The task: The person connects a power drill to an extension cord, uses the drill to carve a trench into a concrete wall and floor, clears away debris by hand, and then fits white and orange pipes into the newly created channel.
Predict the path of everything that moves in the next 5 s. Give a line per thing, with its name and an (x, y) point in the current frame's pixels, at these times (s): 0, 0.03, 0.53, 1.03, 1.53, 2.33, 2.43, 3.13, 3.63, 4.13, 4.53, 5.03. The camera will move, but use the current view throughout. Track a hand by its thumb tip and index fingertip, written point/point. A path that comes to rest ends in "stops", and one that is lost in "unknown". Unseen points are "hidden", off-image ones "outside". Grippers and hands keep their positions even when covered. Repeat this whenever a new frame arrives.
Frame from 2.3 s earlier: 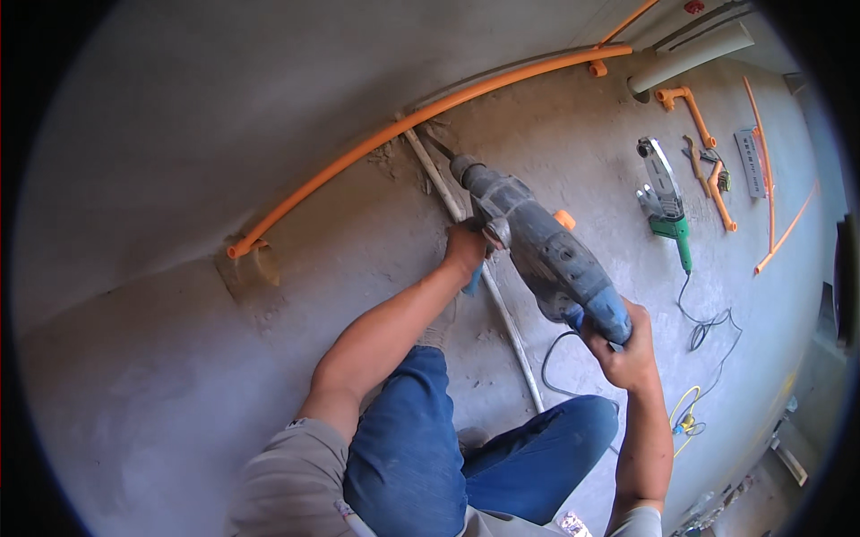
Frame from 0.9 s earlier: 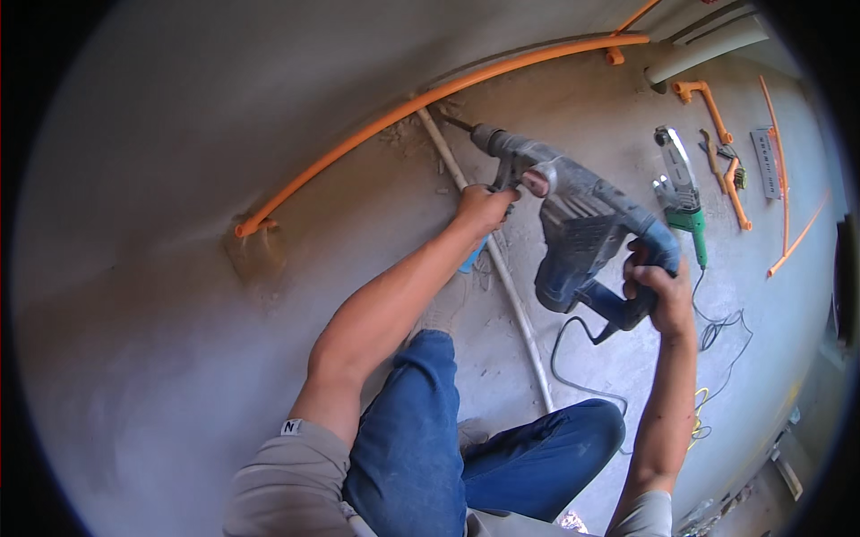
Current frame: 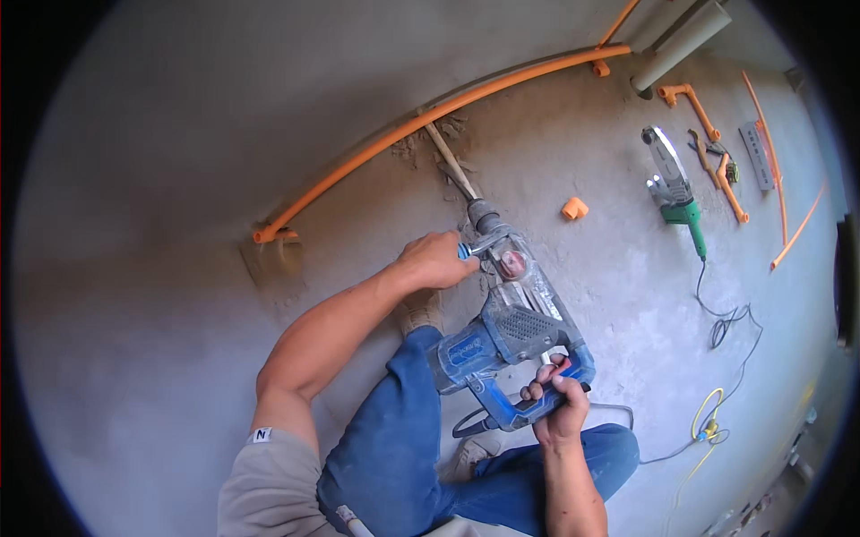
blue and grey hammer drill: (517, 315) (517, 316) (455, 288) (449, 276) (505, 386) (533, 401) (548, 422) (654, 485) (632, 435) (620, 428) (633, 413) (633, 413)
left hand: (476, 261)/(454, 249) (472, 260)/(450, 248) (434, 233)/(412, 225) (430, 223)/(409, 214) (481, 337)/(462, 308) (462, 356)/(454, 324) (472, 367)/(465, 339) (369, 249)/(368, 236) (351, 292)/(345, 264) (384, 152)/(362, 121) (390, 177)/(390, 145) (393, 167)/(388, 140)
right hand: (562, 376)/(558, 356) (557, 376)/(553, 356) (488, 348)/(485, 341) (483, 334)/(479, 326) (538, 447)/(534, 430) (555, 456)/(558, 443) (570, 474)/(572, 467) (622, 494)/(650, 476) (594, 431)/(608, 422) (598, 438)/(606, 421) (574, 379)/(584, 355) (539, 346)/(542, 321)

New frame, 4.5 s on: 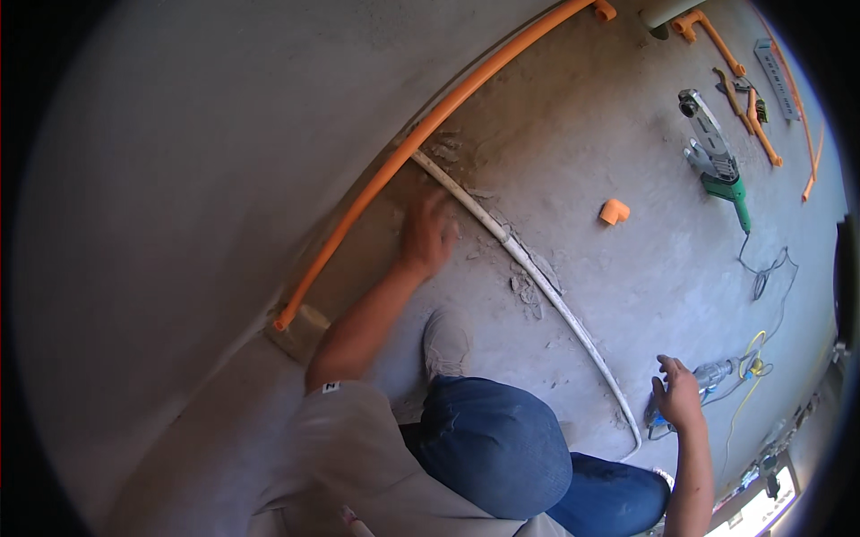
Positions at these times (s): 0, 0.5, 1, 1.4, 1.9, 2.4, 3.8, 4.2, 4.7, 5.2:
left hand: (452, 223)/(441, 189) (453, 213)/(436, 183) (444, 198)/(428, 170) (417, 197)/(405, 167) (487, 169)/(465, 141) (521, 213)/(493, 190) (522, 255)/(521, 223) (481, 195)/(469, 171) (493, 186)/(461, 169) (478, 186)/(459, 166)
right hand: (657, 380)/(662, 356) (629, 363)/(629, 340) (637, 373)/(639, 350) (636, 363)/(638, 339) (632, 365)/(635, 342) (635, 367)/(637, 343) (634, 376)/(637, 352) (634, 374)/(638, 349) stops

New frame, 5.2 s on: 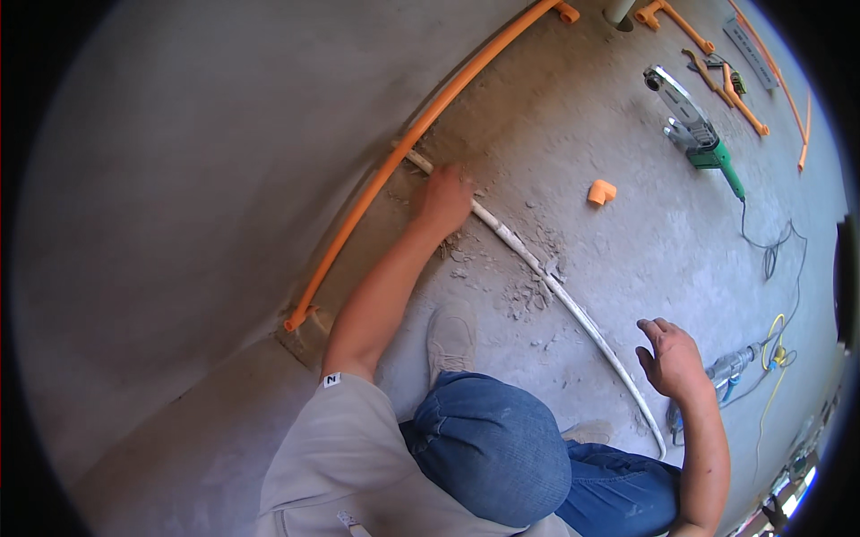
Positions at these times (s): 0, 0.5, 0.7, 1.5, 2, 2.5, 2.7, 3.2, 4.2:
cigarette: (353, 526) (353, 526) (353, 526) (441, 482) (702, 292) (667, 328) (670, 318) stops
left hand: (472, 182)/(455, 167) (429, 187)/(422, 175) (446, 195)/(441, 183) (436, 198)/(428, 173) (475, 239)/(473, 215) (459, 231)/(458, 206) (481, 265)/(490, 252) (484, 355)/(490, 348) (494, 220)/(498, 212)
right hand: (644, 349)/(644, 323) (640, 349)/(640, 324) (641, 348)/(641, 327) outside (702, 316)/(702, 312) (679, 341)/(681, 333) (681, 334)/(678, 317) (675, 337)/(669, 325) (677, 342)/(670, 329)

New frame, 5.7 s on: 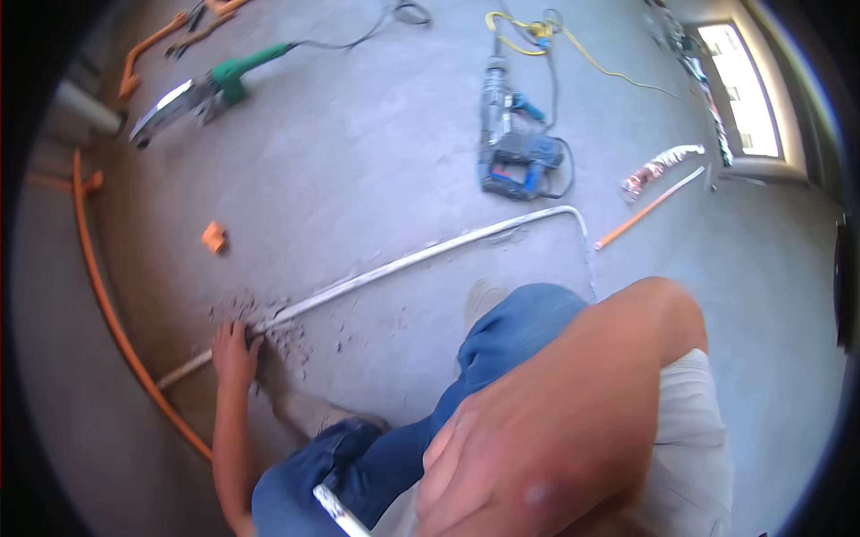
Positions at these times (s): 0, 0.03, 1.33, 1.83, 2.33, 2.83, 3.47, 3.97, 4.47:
long white pipe with a bent end: (336, 291) (336, 291) (360, 276) (355, 280) (356, 281) (353, 285) (352, 283) stops
cigarette: (341, 513) (344, 508) outside stops
left hand: (257, 332)/(245, 318) (257, 333)/(245, 318) (323, 346)/(308, 325) (332, 344)/(323, 323) (244, 340)/(230, 323) (219, 336)/(201, 344) (223, 333)/(211, 339) stops
right hand: (521, 535)/outside (532, 529)/outside (442, 251)/(437, 238) stops

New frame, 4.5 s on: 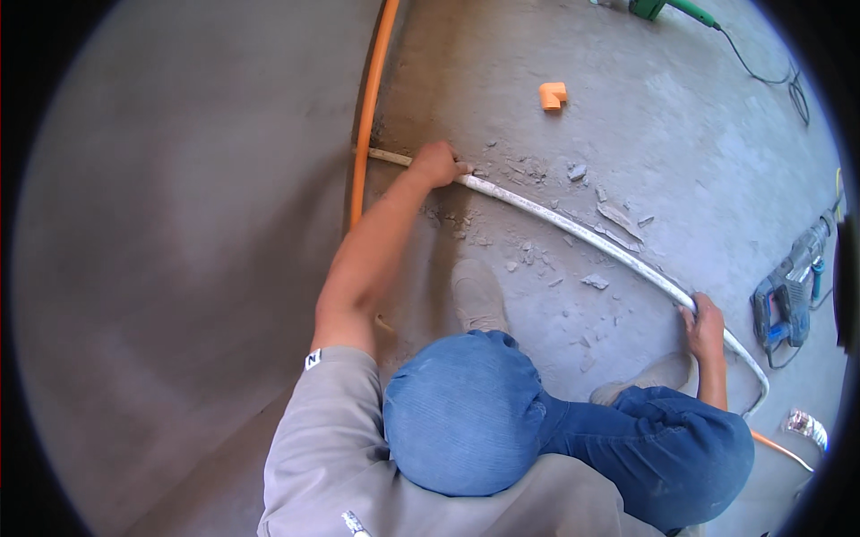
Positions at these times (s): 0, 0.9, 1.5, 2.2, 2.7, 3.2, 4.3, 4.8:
long white pipe with a bent end: (598, 242) (601, 241) (605, 246) (617, 256) (607, 246) (590, 224) stops
left hand: (470, 164)/(453, 160) (461, 197)/(435, 175) (478, 181)/(460, 168) (488, 171)/(465, 169) (513, 238)/(503, 204) (432, 178)/(412, 162) (410, 184)/(390, 167) (409, 172)/(394, 167)

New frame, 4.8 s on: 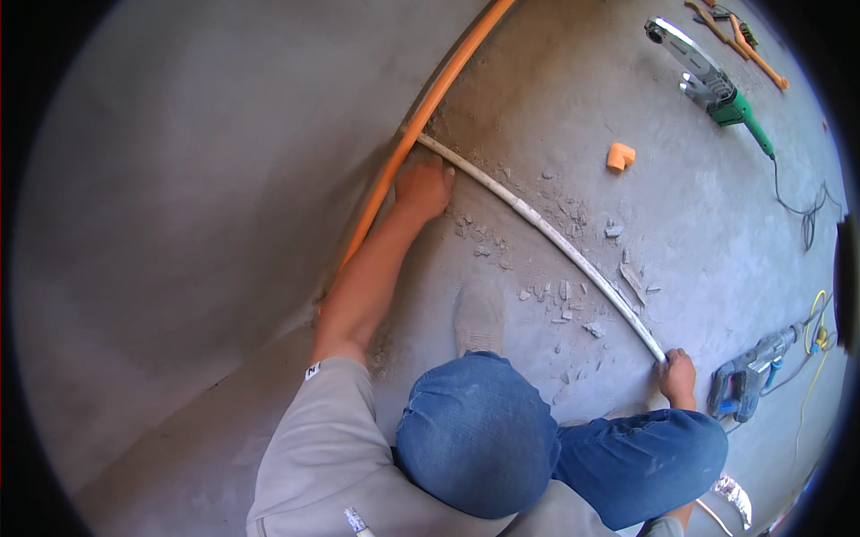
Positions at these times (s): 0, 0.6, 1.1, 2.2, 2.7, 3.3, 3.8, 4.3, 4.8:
long white pipe with a bent end: (595, 275) (552, 260) (552, 260) (552, 260) (552, 260) (552, 260) (552, 260) (552, 260) (557, 266)
cigarette: (359, 524) (359, 524) (359, 524) (620, 312) (598, 303) (605, 313) (596, 313) stops
left hand: (450, 169)/(433, 158) (597, 235)/(625, 246) (510, 315)/(498, 320) (462, 194)/(451, 174) (455, 189)/(455, 168) (439, 149)/(440, 146) (445, 159)/(448, 148) (443, 147)/(443, 152) (449, 153)/(434, 126)
right hand: (661, 364)/(668, 358) (592, 326)/(569, 280) (590, 290)/(576, 259) (593, 319)/(581, 303) (577, 299)/(563, 277) (589, 308)/(579, 288) (585, 310)/(574, 291) (578, 311)/(568, 291) (584, 313)/(577, 297)

